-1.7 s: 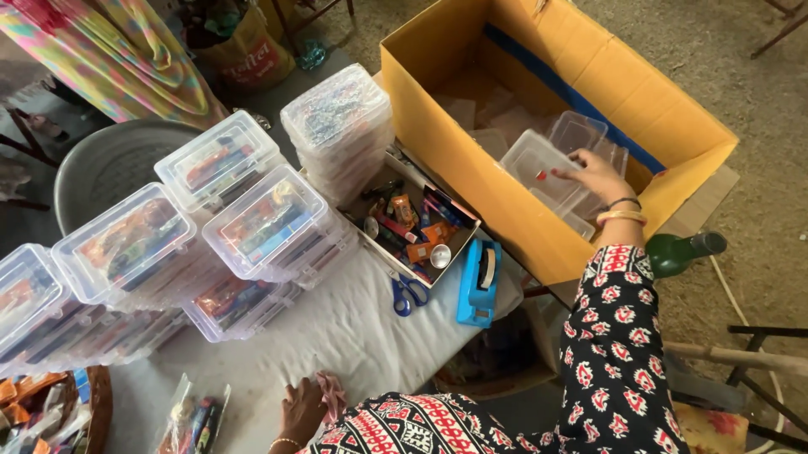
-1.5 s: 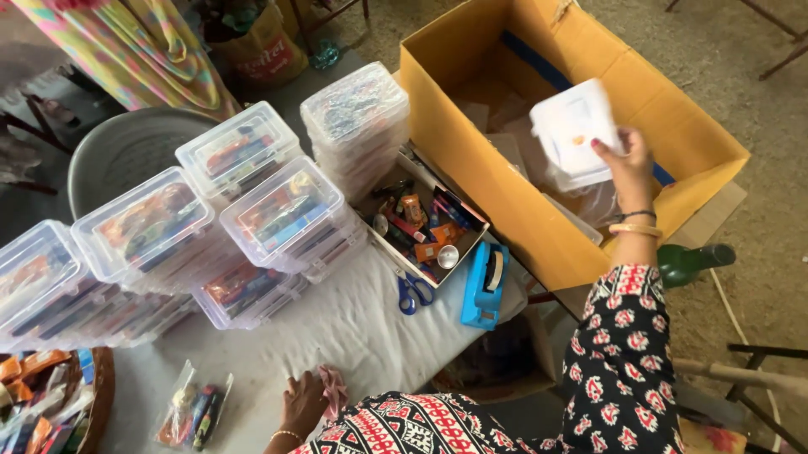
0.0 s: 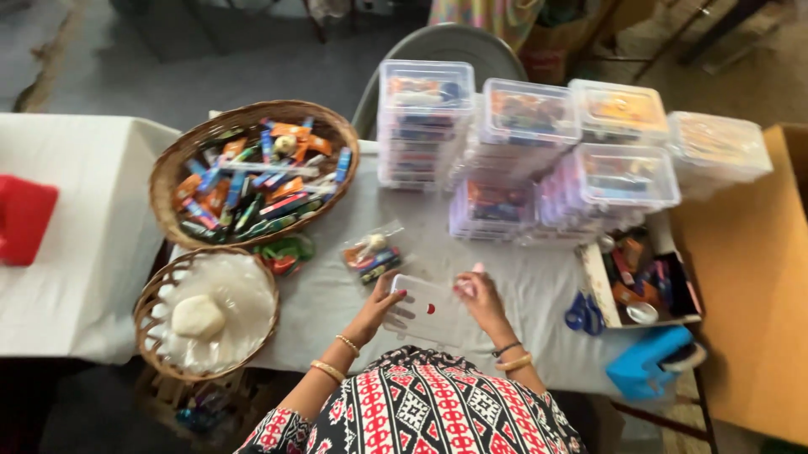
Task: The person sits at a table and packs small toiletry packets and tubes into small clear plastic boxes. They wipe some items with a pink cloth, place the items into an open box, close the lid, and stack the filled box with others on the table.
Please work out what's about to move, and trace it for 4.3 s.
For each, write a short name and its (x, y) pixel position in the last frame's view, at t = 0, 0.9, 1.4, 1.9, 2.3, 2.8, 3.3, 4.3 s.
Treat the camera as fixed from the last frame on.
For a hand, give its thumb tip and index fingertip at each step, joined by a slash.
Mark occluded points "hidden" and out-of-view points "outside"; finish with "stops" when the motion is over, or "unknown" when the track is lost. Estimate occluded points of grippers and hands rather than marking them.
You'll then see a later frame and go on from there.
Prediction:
clear plastic box with red sticker: (425, 306) (384, 292) (378, 281) (379, 269) (386, 258) (373, 260) (365, 249) (372, 252)
pink cloth: (470, 281) (371, 272) (401, 254) (376, 286) (368, 284) (443, 264) (429, 249) (419, 263)
left hand: (403, 293)/(401, 273) (388, 295)/(368, 262) (366, 281)/(358, 261) (345, 273)/(343, 265) (349, 267)/(348, 256) (338, 265)/(336, 251) (327, 258)/(329, 244) (333, 255)/(341, 242)
right hand: (453, 292)/(460, 280) (373, 274)/(367, 265) (391, 264)/(391, 258) (383, 299)/(366, 286) (378, 301)/(358, 284) (447, 273)/(434, 258) (429, 249)/(426, 244) (392, 267)/(402, 231)

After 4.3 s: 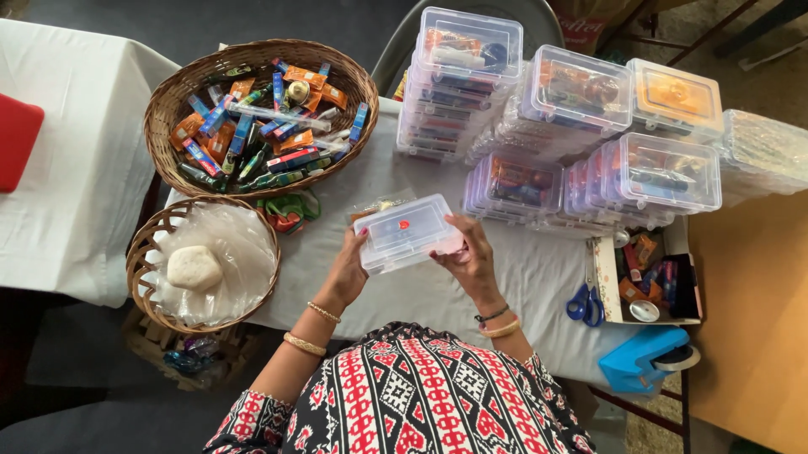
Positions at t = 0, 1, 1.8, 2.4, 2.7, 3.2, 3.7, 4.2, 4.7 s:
clear plastic box with red sticker: (407, 233) (410, 254) (419, 276) (424, 262) (415, 250) (429, 257) (426, 271) (414, 240) (414, 240)
pink cloth: (454, 250) (465, 264) (437, 260) (425, 273) (411, 290) (482, 260) (466, 279) (471, 305) (475, 303)
clear pouch of toiletries: (376, 211) (376, 211) (376, 211) (376, 211) (376, 211) (376, 211) (376, 211) (385, 227) (385, 221)
left hand: (363, 232)/(370, 217) (382, 292)/(376, 217) (407, 317)/(405, 242) (418, 319)/(416, 247) (410, 307)/(405, 239) (422, 304)/(418, 241) (408, 306)/(412, 258) (388, 207)/(377, 197) (371, 203)/(370, 205)
right hand: (429, 252)/(447, 217) (466, 235)/(473, 239) (443, 269)/(439, 261) (435, 277)/(429, 270) (425, 293)/(417, 289) (482, 274)/(481, 265) (459, 287)/(469, 280) (464, 313)/(476, 310) (468, 307)/(474, 303)

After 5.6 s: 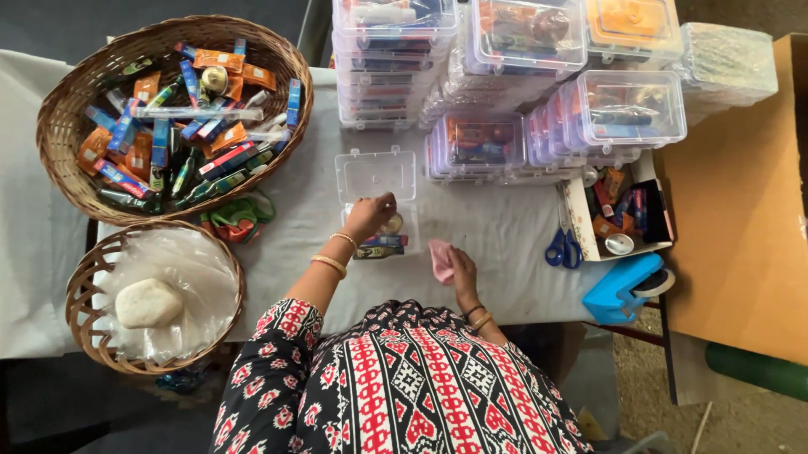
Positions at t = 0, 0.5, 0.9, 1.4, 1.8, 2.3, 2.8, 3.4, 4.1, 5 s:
pink cloth: (441, 260) (416, 257) (412, 258) (407, 241) (403, 246) (406, 246) (407, 251) (409, 253) (403, 249) (410, 253)
left hand: (395, 209)/(393, 207) (392, 201)/(391, 201) (395, 205)/(393, 191) (371, 242)/(373, 200) (372, 243)/(374, 205) (369, 244)/(371, 211) (370, 246)/(375, 216) (385, 242)/(386, 211) (371, 257)/(373, 245) (368, 268)/(365, 256)
right hand: (450, 251)/(445, 249) (417, 245)/(421, 224) (408, 247)/(407, 228) (407, 231)/(400, 198) (395, 237)/(390, 201) (405, 236)/(405, 210) (407, 239)/(416, 207) (408, 242)/(414, 211) (399, 236)/(400, 222) (412, 233)/(405, 217)

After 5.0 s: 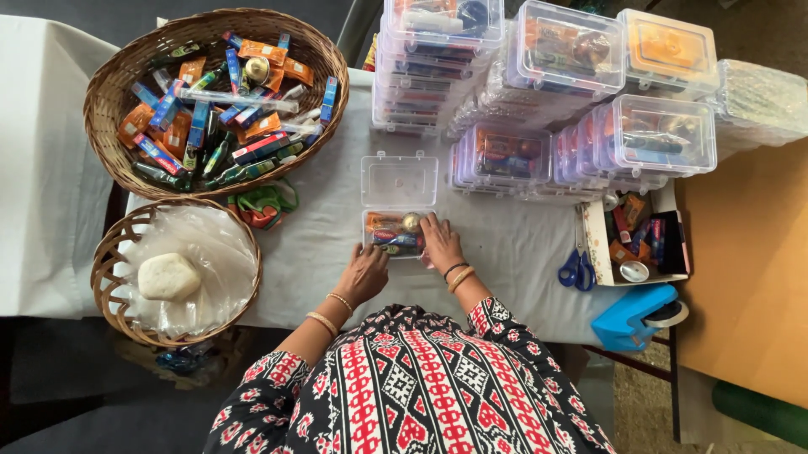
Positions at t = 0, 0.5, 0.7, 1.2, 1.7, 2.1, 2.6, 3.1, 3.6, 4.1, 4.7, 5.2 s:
clear plastic box with red sticker: (399, 227) (399, 227) (399, 227) (399, 227) (402, 235) (401, 236) (396, 236) (401, 236) (402, 238) (423, 225) (442, 271) (451, 264)
pink cloth: (427, 261) (427, 259) (427, 257) (439, 265) (436, 296) (455, 227) (412, 216) (402, 239) (440, 233) (421, 266) (474, 245) (446, 247)
clear pouch of toiletries: (395, 233) (395, 234) (395, 233) (399, 237) (399, 237) (399, 237) (399, 237) (399, 237) (403, 242) (428, 230) (452, 277) (466, 271)
left hand: (385, 272)/(383, 260) (379, 273)/(388, 254) (380, 271)/(391, 252) (386, 237)/(376, 222) (369, 193)/(376, 199) (374, 249)/(364, 230) (373, 249)/(363, 230) (373, 249)/(365, 222) (378, 254)/(366, 229) (401, 255)/(382, 228) (407, 274)/(411, 247) (434, 267)/(436, 257)
right hand: (430, 242)/(425, 225) (428, 245)/(423, 224) (427, 245)/(423, 224) (432, 249)/(441, 232) (437, 279)/(441, 268) (442, 228)/(449, 220) (396, 250)/(399, 218) (395, 286)/(393, 251) (438, 237)/(446, 218) (436, 255)/(428, 264) (492, 252)/(477, 242) (454, 286)/(440, 265)

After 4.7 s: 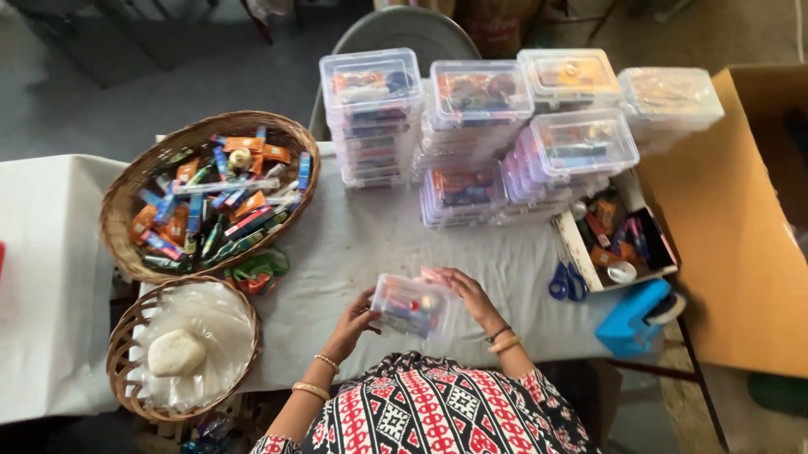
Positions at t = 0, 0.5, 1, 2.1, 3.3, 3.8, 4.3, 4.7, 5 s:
clear plastic box with red sticker: (414, 306) (425, 299) (435, 325) (453, 242) (478, 277) (474, 251) (460, 180) stops
pink cloth: (433, 275) (398, 279) (423, 291) (469, 273) (496, 257) (515, 259) (525, 284) (520, 289) (501, 284)
clear pouch of toiletries: (412, 308) (428, 300) (437, 327) (454, 242) (480, 275) (476, 251) (461, 181) stops
left hand: (377, 314)/(379, 288) (402, 303)/(405, 294) (420, 312)/(420, 294) (435, 277)/(408, 244) (455, 295)/(442, 250) (449, 271)/(434, 227) (430, 200)/(415, 176) (438, 191)/(426, 170) (440, 198)/(423, 180)
right hand: (450, 279)/(436, 271) (414, 315)/(395, 297) (420, 289)/(413, 282) (476, 261)/(469, 254) (501, 277)/(496, 257) (522, 276)/(515, 262) (542, 282)/(537, 273) (538, 286)/(533, 277) (518, 280)/(514, 271)

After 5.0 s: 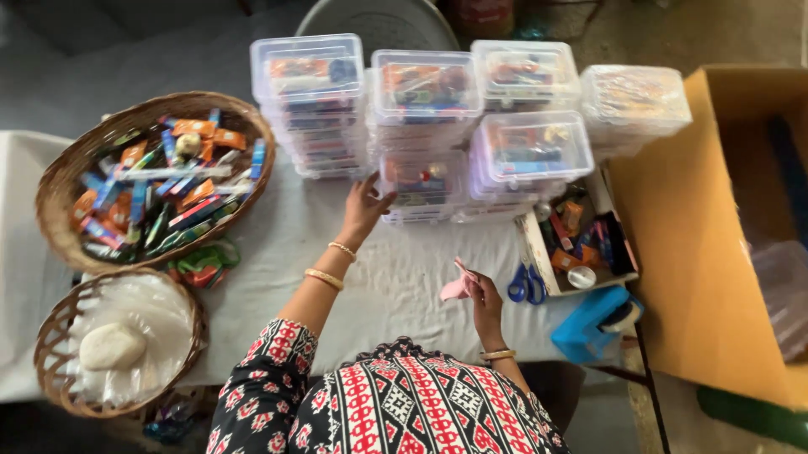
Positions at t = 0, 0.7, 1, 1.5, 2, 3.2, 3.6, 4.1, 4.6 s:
pink cloth: (457, 286) (435, 304) (433, 306) (432, 310) (347, 267) (297, 266) (323, 291) (362, 268) (362, 265)
small orange packet: (198, 194) (198, 194) (198, 194) (189, 200) (216, 250) (284, 246) (316, 256) (307, 259) (306, 259)
left hand: (395, 195)/(379, 174) (200, 245)/(194, 240) (182, 211)/(174, 202) (199, 204)/(188, 204) (203, 240)/(225, 236) (282, 252)/(289, 239) (306, 260)/(310, 253) (303, 251)/(304, 238) (173, 159)/(167, 153)
right hand: (474, 283)/(471, 273) (427, 306)/(431, 293) (426, 311)/(430, 298) (425, 314)/(428, 302) (350, 262)/(354, 257) (294, 267)/(297, 248) (328, 285)/(329, 283) (363, 284)/(363, 260) (363, 281)/(364, 259)

